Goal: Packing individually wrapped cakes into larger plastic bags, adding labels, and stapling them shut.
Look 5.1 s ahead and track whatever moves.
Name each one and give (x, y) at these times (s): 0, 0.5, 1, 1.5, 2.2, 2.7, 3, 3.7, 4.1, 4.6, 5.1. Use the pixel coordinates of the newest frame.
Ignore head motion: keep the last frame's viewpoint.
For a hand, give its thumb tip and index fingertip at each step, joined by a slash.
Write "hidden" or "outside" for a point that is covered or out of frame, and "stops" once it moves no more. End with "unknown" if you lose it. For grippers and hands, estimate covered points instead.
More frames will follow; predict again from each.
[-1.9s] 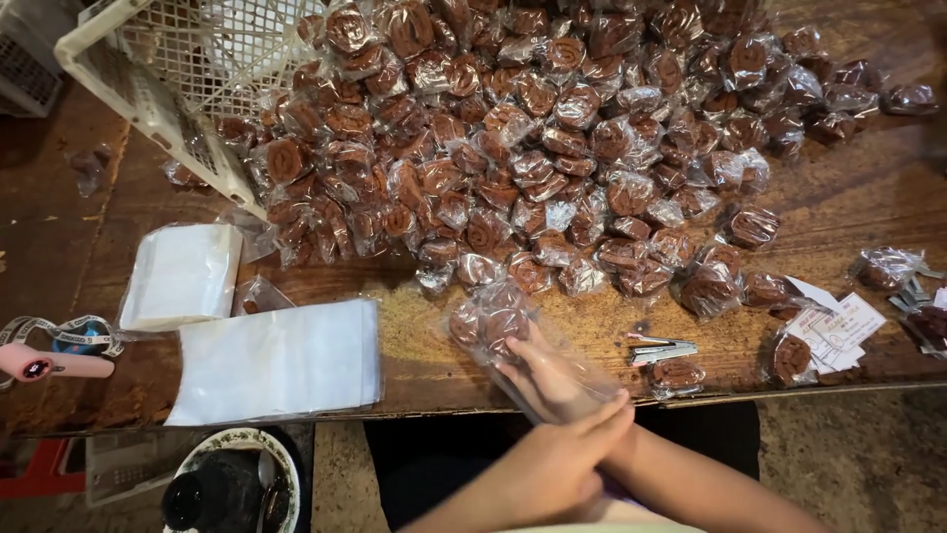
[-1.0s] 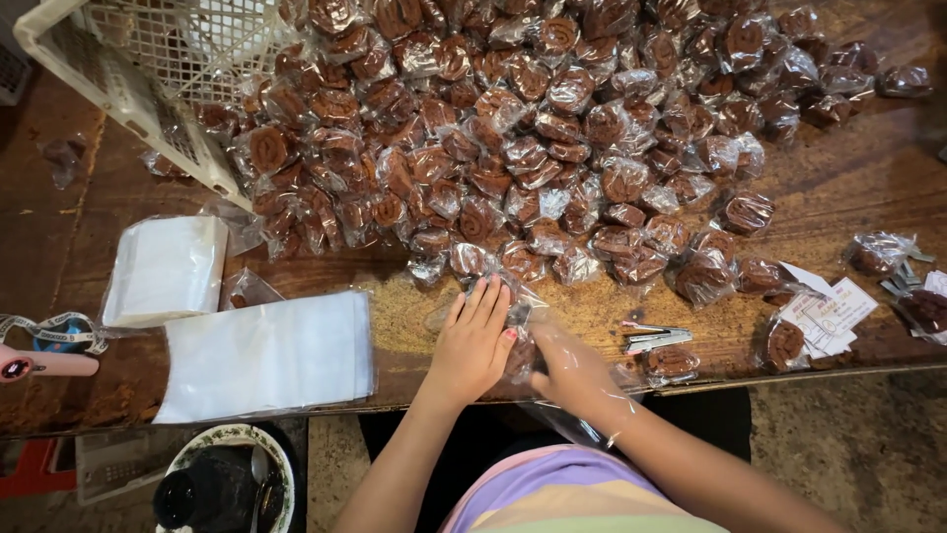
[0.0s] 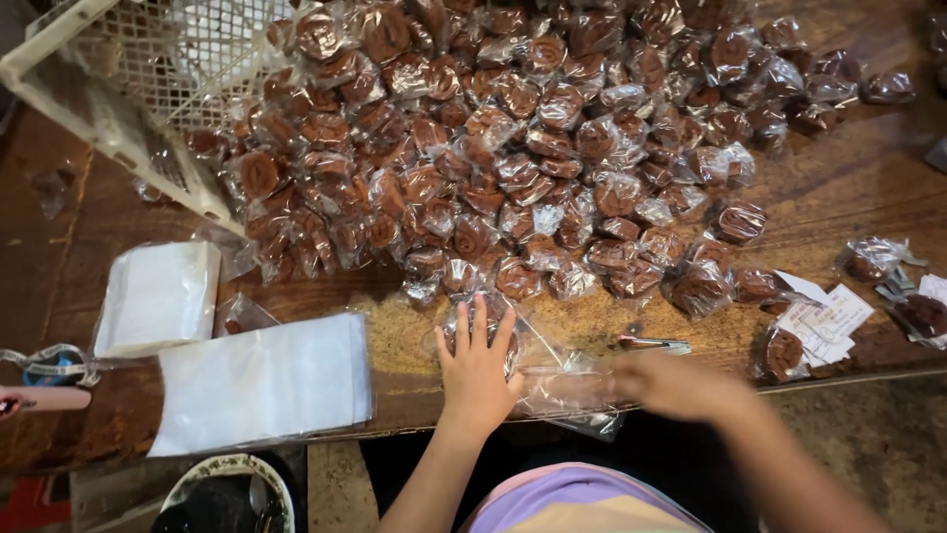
clear plastic bag of cakes: (518, 360) (462, 336) (461, 337) (467, 342) (468, 347) (482, 349) (478, 348) (476, 348) (482, 350) (476, 346) (477, 341)
wrapped chocolate roll cake: (635, 278) (625, 306) (572, 315) (548, 358) (488, 357) (481, 366) (485, 370) (487, 369) (487, 368) hidden hidden
wrapped chocolate roll cake: (571, 278) (571, 278) (571, 293) (522, 337) (480, 333) (454, 343) (452, 342) hidden hidden hidden hidden
wrapped chocolate roll cake: (516, 277) (516, 277) (516, 277) (516, 277) (516, 277) (516, 277) (516, 277) (584, 315) (597, 361) (602, 372) (514, 338)
wrapped chocolate roll cake: (545, 255) (545, 255) (545, 255) (545, 255) (545, 255) (545, 255) (540, 254) (607, 282) (607, 345) (599, 355) (520, 319)
left hand: (515, 376)/(511, 312) (457, 356)/(436, 301) (524, 363)/(524, 366) (518, 393)/(531, 335) (450, 378)/(466, 316) (493, 372)/(436, 295) (494, 367)/(437, 297) (492, 366)/(438, 306) (493, 365)/(439, 304) (536, 388)/(548, 343) (554, 393)/(552, 327)
right hand: (607, 384)/(602, 384) (613, 329)/(627, 306) (566, 337)/(560, 296) (542, 339)/(545, 342) (497, 356)/(496, 346) (551, 399)/(501, 367) (534, 287)/(533, 285) (577, 329)/(577, 307) (600, 377)/(585, 340) (607, 373)/(568, 362) (534, 335)/(538, 301)

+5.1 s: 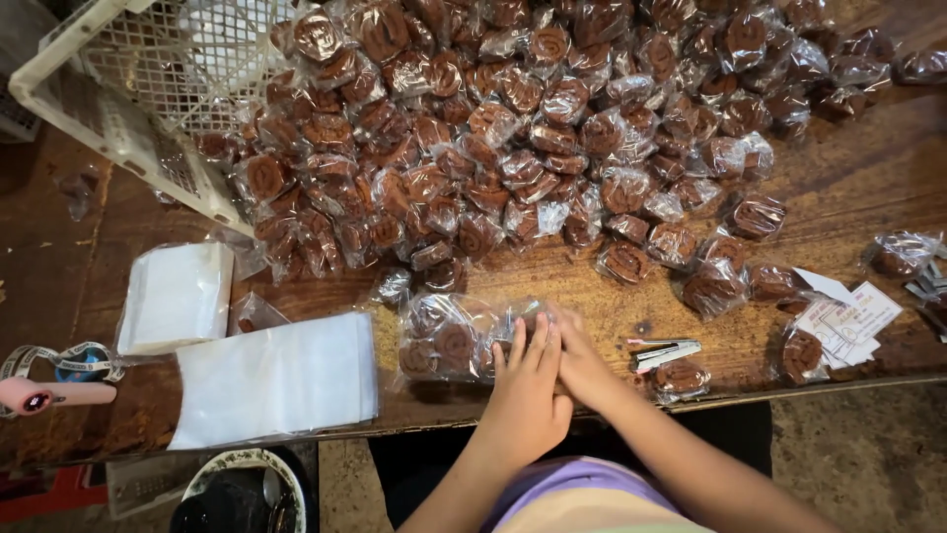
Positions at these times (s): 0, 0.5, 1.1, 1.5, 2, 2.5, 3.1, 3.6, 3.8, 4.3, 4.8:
white printed paper label: hidden hidden hidden hidden (817, 287) (814, 302) (650, 358) (505, 347) (476, 335) (460, 331) (461, 326)
left hand: (557, 395)/(556, 327) (520, 400)/(522, 299) (501, 383)/(502, 308) (519, 383)/(504, 308) (518, 380)/(511, 320) (526, 376)/(510, 317) (564, 407)/(514, 321) (592, 385)/(572, 327) (542, 372)/(518, 316) (497, 385)/(475, 323) (491, 378)/(484, 326)
right hand: (539, 335)/(544, 299) (529, 327)/(550, 309) (529, 344)/(517, 324) (525, 369)/(520, 341) (521, 396)/(519, 398) (767, 297)/(772, 291) (675, 355)/(668, 359) (557, 329)/(544, 329) (520, 348)/(517, 344) (497, 368)/(499, 348) (491, 377)/(500, 363)

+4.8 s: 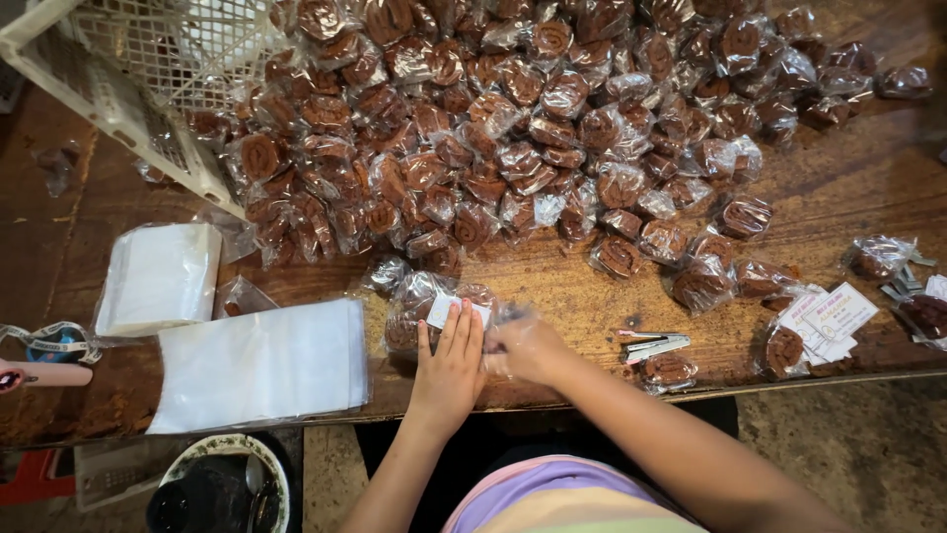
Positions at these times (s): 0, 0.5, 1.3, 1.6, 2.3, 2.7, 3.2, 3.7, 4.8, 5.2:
clear plastic bag of cakes: (462, 324) (465, 324) (474, 333) (592, 463) (547, 442) (527, 395) (552, 394) (540, 330) (553, 356) (544, 362)
small metal stapler: (654, 345) (654, 345) (654, 345) (654, 345) (654, 345) (654, 345) (654, 345) (654, 345) (657, 310) (580, 393)
left hand: (484, 367)/(479, 314) (499, 372)/(494, 320) (499, 366)/(501, 336) (556, 475)/(616, 455) (546, 414)/(585, 402) (521, 342)/(515, 289) (542, 342)/(535, 324) (534, 349)/(523, 341) (551, 376)/(544, 372) (549, 380)/(543, 380)
right hand: (484, 366)/(494, 353) (509, 346)/(498, 315) (518, 365)/(525, 366) (537, 346)/(519, 367) (555, 415)/(534, 401) (545, 394)/(540, 384) (561, 343)/(539, 325) (555, 347)/(552, 332) (686, 267)/(654, 292) (551, 388)/(559, 385)

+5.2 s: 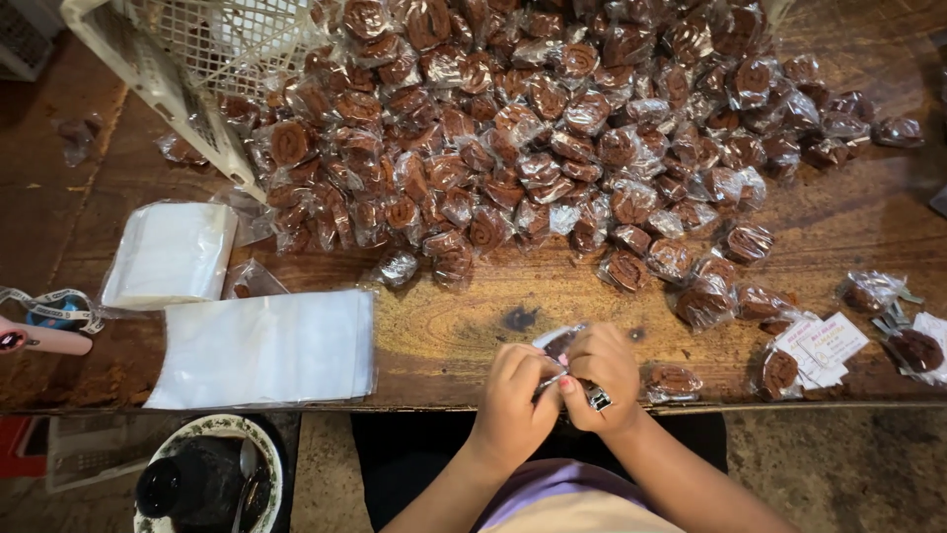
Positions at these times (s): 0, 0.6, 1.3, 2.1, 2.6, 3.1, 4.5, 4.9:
second clear plastic bag: hidden hidden hidden (272, 347) (274, 319) (448, 348) (461, 342) (461, 342)
small metal stapler: (589, 388) (576, 367) (595, 362) (616, 357) stops
wrapped chocolate roll cake: (623, 271) (623, 271) (623, 271) (618, 266) (610, 279) (591, 270) hidden (605, 312)
wrapped chocolate roll cake: (704, 303) (704, 303) (704, 303) (704, 303) (704, 303) (704, 303) (663, 314) (660, 317)
left hand: (559, 374)/(553, 373) (558, 388)/(536, 351) (529, 354)/(526, 335) (321, 335)/(318, 333) (311, 319)/(303, 306) (514, 366)/(529, 343) (530, 375)/(544, 326) (530, 373)/(542, 325)
right hand: (565, 377)/(570, 378) (551, 368)/(559, 370) (589, 344)/(577, 312) (610, 278)/(631, 260) (616, 294)/(619, 281) (587, 300)/(587, 259) (683, 334)/(685, 305) (699, 287)/(721, 271)

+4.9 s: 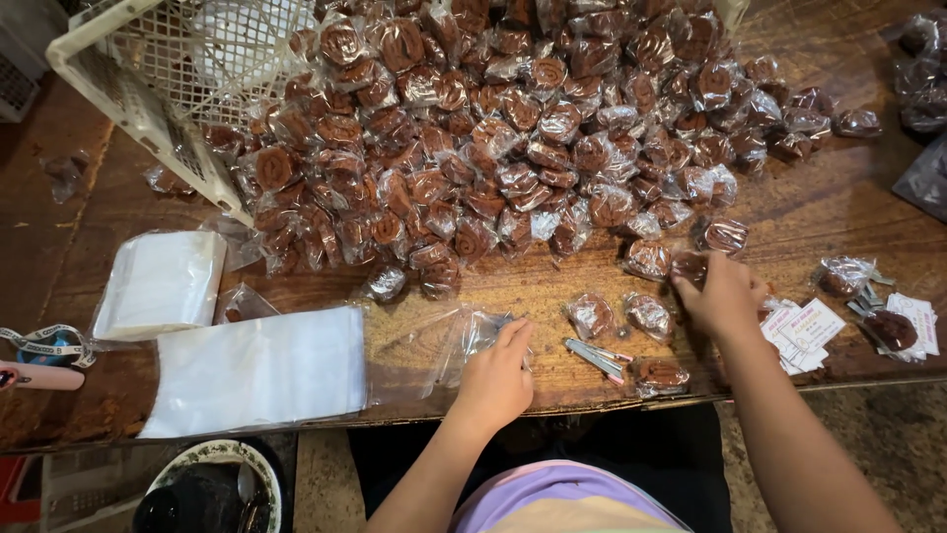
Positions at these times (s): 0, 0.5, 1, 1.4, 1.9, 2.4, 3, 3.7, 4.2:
second clear plastic bag: (451, 349) (452, 347) (459, 347) (451, 351) (450, 365) (435, 334) (427, 313) (421, 312) (434, 315)
wrapped chocolate roll cake: (589, 314) (589, 314) (589, 314) (589, 314) (589, 314) (589, 314) (586, 329) (581, 347) (485, 345)
wrapped chocolate roll cake: (647, 314) (634, 325) (556, 363) (538, 353) (512, 354) (486, 351) (464, 340) (457, 337) (470, 326)
wrapped chocolate roll cake: (691, 268) (644, 314) (577, 371) hidden hidden hidden hidden hidden hidden
wrapped chocolate roll cake: (645, 259) (645, 259) (645, 259) (645, 259) (645, 259) (645, 259) (622, 255) (594, 353) (498, 353)
left hand: (520, 375)/(529, 328) (518, 376)/(528, 328) (517, 382)/(532, 325) (521, 381)/(536, 318) (527, 368)/(512, 326) (496, 368)/(491, 324) (464, 385)/(453, 318) (481, 400)/(505, 380) (494, 390)/(509, 342)
right hand: (681, 282)/(701, 265) (634, 343)/(634, 309) (554, 354)/(541, 340) (526, 349)/(529, 331) (529, 346)/(513, 336) (523, 362)/(515, 356) (611, 277)/(616, 265) (575, 349)/(557, 345) (511, 355)/(504, 329)

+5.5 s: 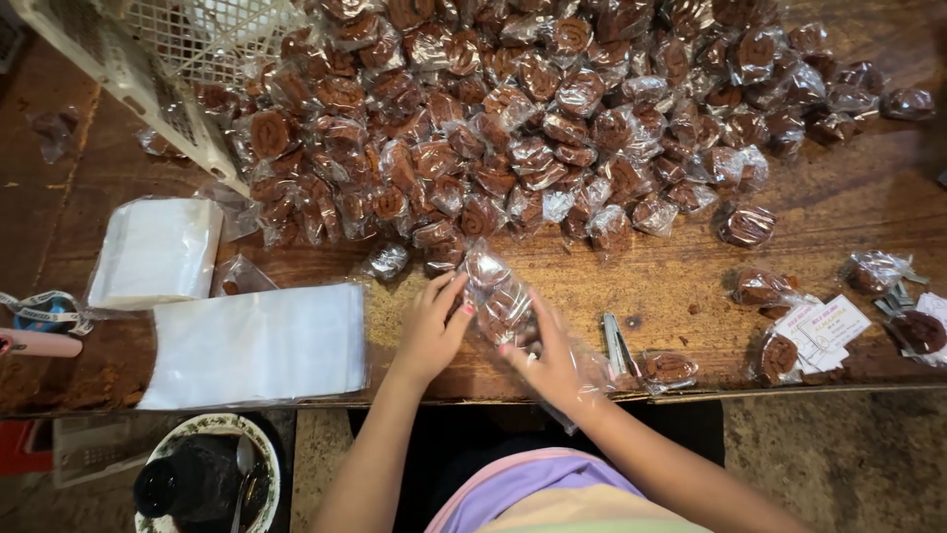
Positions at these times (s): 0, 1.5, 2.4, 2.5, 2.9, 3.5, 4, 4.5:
second clear plastic bag: (515, 323) (516, 312) (471, 309) (469, 307) (472, 309) (497, 327) (497, 327) (516, 323)
white printed paper label: (833, 323) (833, 323) (688, 299) (632, 300) (507, 321) (491, 326) (483, 317) (482, 318)
wrapped chocolate roll cake: (485, 271) hidden (421, 280) (419, 278) (420, 280) (452, 288) hidden hidden
wrapped chocolate roll cake: hidden hidden (409, 324) (407, 321) (407, 321) (432, 330) hidden hidden
left hand: (470, 310)/(468, 279) (512, 330)/(521, 280) (539, 324)/(517, 306) (564, 330)/(533, 310) (543, 343)/(540, 316) (595, 397)/(612, 368) (480, 312)/(462, 275) (480, 312)/(461, 275)
right hand: (500, 345)/(527, 289) (649, 350)/(622, 329) (722, 307)/(713, 296) (663, 302)/(656, 297) (536, 315)/(533, 310) (510, 334)/(519, 335) (530, 357)/(513, 340) (602, 237)/(616, 207)

